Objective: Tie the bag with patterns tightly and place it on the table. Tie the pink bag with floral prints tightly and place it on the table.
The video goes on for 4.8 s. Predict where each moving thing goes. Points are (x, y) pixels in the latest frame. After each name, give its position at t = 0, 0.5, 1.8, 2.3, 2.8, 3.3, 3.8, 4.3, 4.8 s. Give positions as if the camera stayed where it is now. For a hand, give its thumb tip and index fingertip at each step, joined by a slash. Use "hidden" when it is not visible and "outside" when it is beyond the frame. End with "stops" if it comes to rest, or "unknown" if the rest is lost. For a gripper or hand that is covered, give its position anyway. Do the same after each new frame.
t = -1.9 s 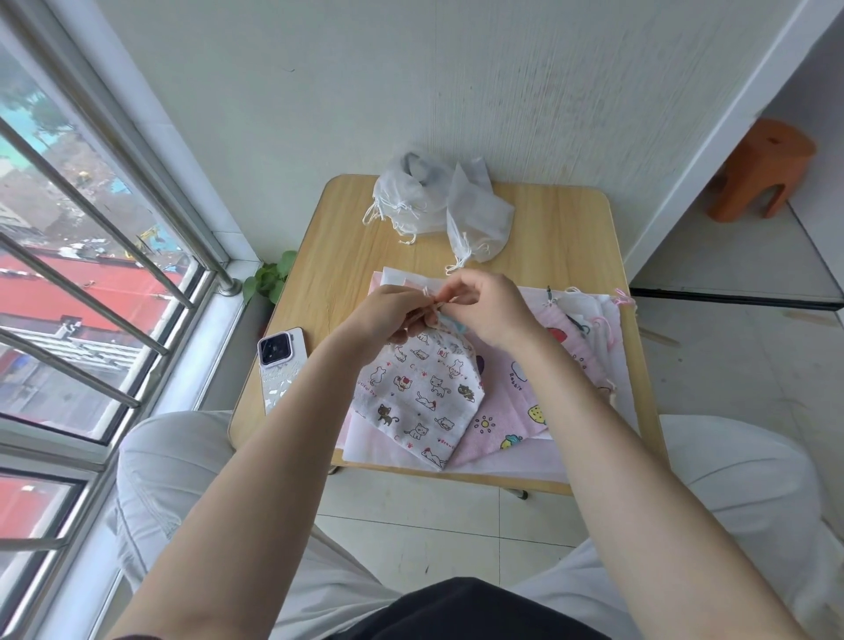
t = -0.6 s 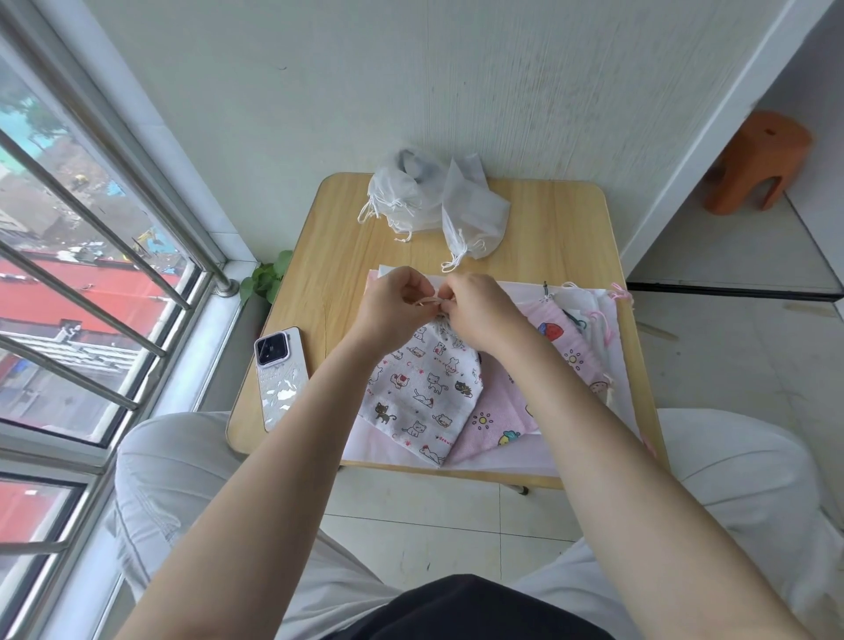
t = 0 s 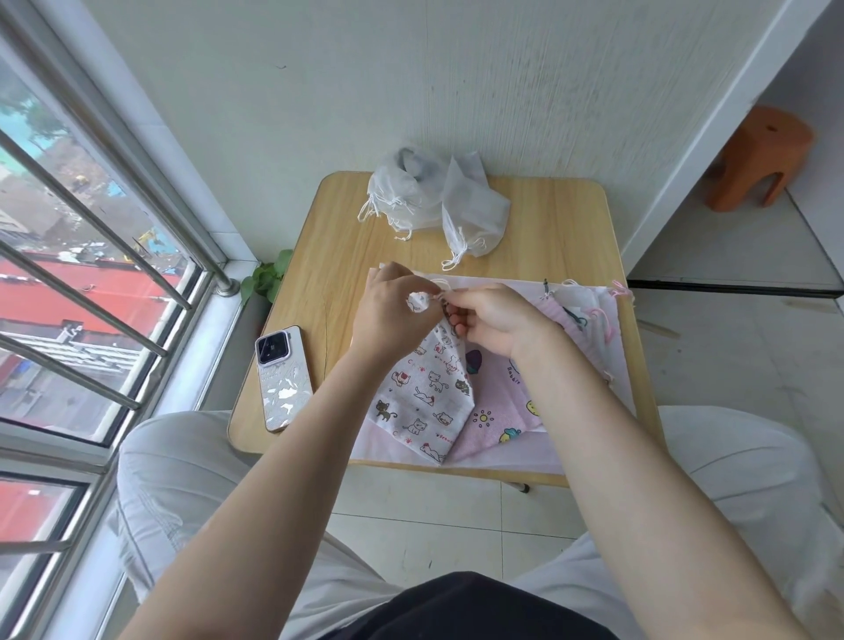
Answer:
white animal-print drawstring bag: (425, 389) (423, 385) (440, 160) (418, 169) stops
pink strawberry-print drawstring bag: (508, 385) (508, 385) (508, 385) (508, 385) (493, 380) (465, 396) (428, 391) stops
left hand: (436, 301)/(439, 291) (432, 291)/(435, 306) (405, 146)/(401, 157) (443, 252)/(442, 262) (459, 327)/(457, 330) (446, 367)/(433, 363) (408, 287)/(415, 305) (369, 281)/(375, 303) (362, 285)/(375, 306)
right hand: (442, 301)/(441, 302) (449, 293)/(454, 295) (461, 107)/(458, 94) (474, 236)/(474, 246) (530, 311)/(513, 302) (474, 287)/(460, 286) (398, 304)/(396, 261) (450, 284)/(472, 310) (482, 325)/(477, 312)

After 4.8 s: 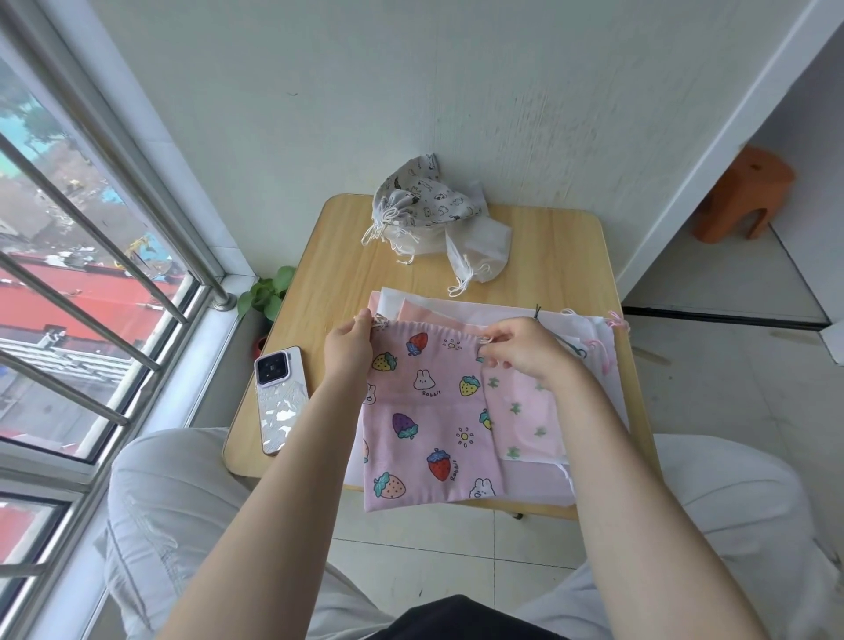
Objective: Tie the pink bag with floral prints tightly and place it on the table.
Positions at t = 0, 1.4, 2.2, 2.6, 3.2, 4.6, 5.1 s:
pink strawberry-print drawstring bag: (430, 413) (440, 432) (440, 435) (439, 434) (439, 436) (440, 445) (440, 453)
left hand: (366, 309)/(378, 330) (350, 308)/(363, 322) (392, 282)/(399, 315) (409, 284)/(392, 269) (437, 330)/(427, 355) (447, 350)/(449, 337) (429, 337)/(439, 330)
right hand: (483, 352)/(477, 339) (516, 306)/(518, 327) (490, 296)/(496, 319) (479, 335)/(475, 350) (445, 342)/(465, 364) (458, 345)/(472, 362) (443, 348)/(435, 339)

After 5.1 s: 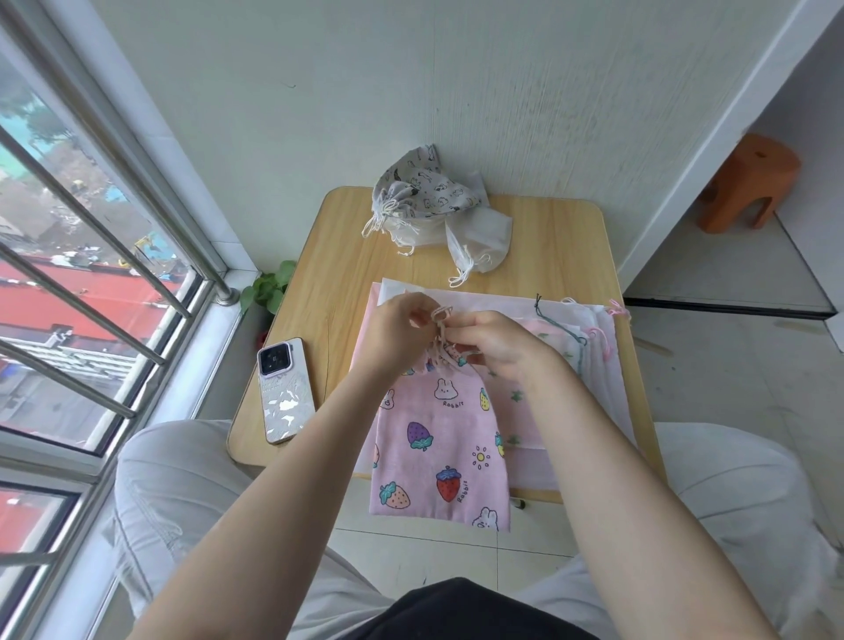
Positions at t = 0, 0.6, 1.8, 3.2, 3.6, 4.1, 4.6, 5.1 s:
left hand: (429, 326)/(439, 319) (436, 314)/(434, 331) (431, 317)/(440, 311) (439, 332)/(441, 349) (433, 323)/(439, 345) (433, 328)/(434, 341) (442, 334)/(429, 333) (441, 338)/(438, 343)
right hand: (443, 337)/(435, 328) (485, 295)/(487, 309) (436, 348)/(445, 340) (456, 309)/(440, 288) (440, 337)/(439, 330) (457, 336)/(456, 339) (443, 345)/(449, 335) (450, 331)/(443, 332)

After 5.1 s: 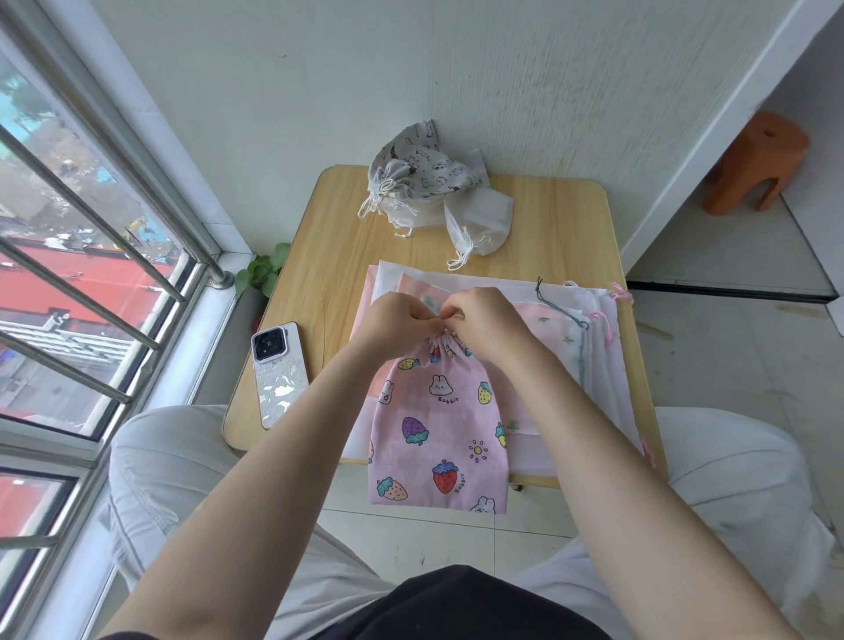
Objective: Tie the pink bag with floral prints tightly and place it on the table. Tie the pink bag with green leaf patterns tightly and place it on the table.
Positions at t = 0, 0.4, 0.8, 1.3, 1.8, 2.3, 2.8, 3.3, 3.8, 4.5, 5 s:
pink strawberry-print drawstring bag: (438, 428) (438, 425) (436, 418) (435, 418) (437, 423) (438, 416) (443, 168) (451, 167) stops
translucent green-patterned drawstring bag: (504, 376) (504, 376) (504, 376) (504, 376) (504, 376) (504, 376) (504, 376) (504, 376) (488, 369) (478, 392) (461, 411)
left hand: (440, 323)/(436, 328) (433, 319)/(432, 319) (446, 313)/(440, 311) (436, 314)/(421, 321) (425, 346)/(416, 351) (459, 327)/(446, 318) (413, 147)/(410, 169) (444, 275)/(449, 280) (464, 316)/(465, 310) (444, 312)/(413, 340) (390, 279)/(394, 279)
right hand: (449, 316)/(441, 317) (455, 319)/(456, 326) (451, 313)/(453, 317) (463, 321)/(461, 316) (467, 315)/(460, 314) (462, 284)/(459, 284) (483, 129)/(480, 102) (487, 257)/(488, 266) (495, 308)/(494, 308) (468, 301)/(459, 303) (435, 315)/(425, 315)

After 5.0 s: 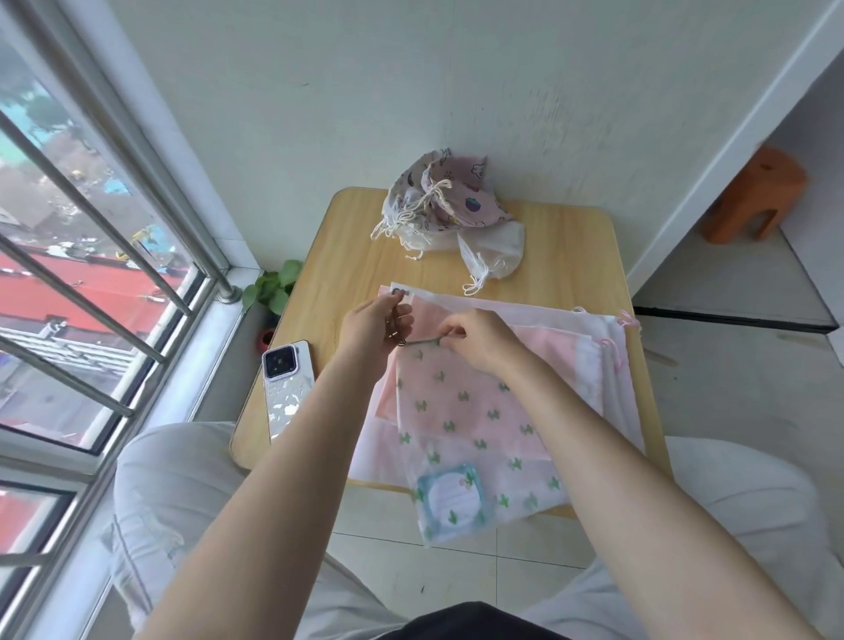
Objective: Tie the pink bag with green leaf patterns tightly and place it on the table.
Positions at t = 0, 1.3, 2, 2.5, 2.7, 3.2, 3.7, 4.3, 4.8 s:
left hand: (403, 301)/(407, 301) (368, 296)/(376, 291) (392, 312)/(392, 289) (419, 346)/(409, 315) (422, 345)/(410, 306) (407, 311)/(415, 278) (423, 286)/(402, 275) (459, 337)/(458, 344) (465, 328)/(472, 333)
right hand: (446, 337)/(437, 337) (538, 284)/(525, 284) (527, 304)/(525, 297) (477, 352)/(483, 316) (482, 349)/(491, 306) (510, 305)/(529, 274) (468, 327)/(481, 350) (462, 339)/(479, 352) (483, 295)/(474, 300)

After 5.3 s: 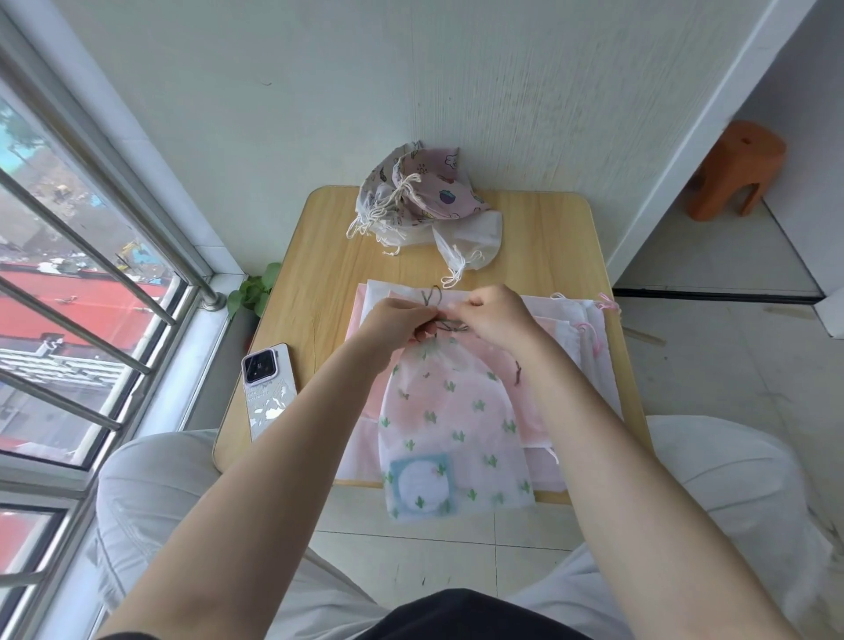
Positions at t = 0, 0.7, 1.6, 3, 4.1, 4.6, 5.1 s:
left hand: (436, 311)/(446, 320) (428, 326)/(440, 308) (431, 315)/(433, 304) (404, 313)/(410, 320) (427, 313)/(425, 330) (429, 313)/(435, 323) (441, 323)/(436, 341)
right hand: (450, 300)/(464, 326) (446, 314)/(439, 321) (436, 321)/(428, 319) (443, 315)/(446, 318) (442, 332)/(443, 335) (438, 334)/(442, 341) (434, 305)/(442, 315)

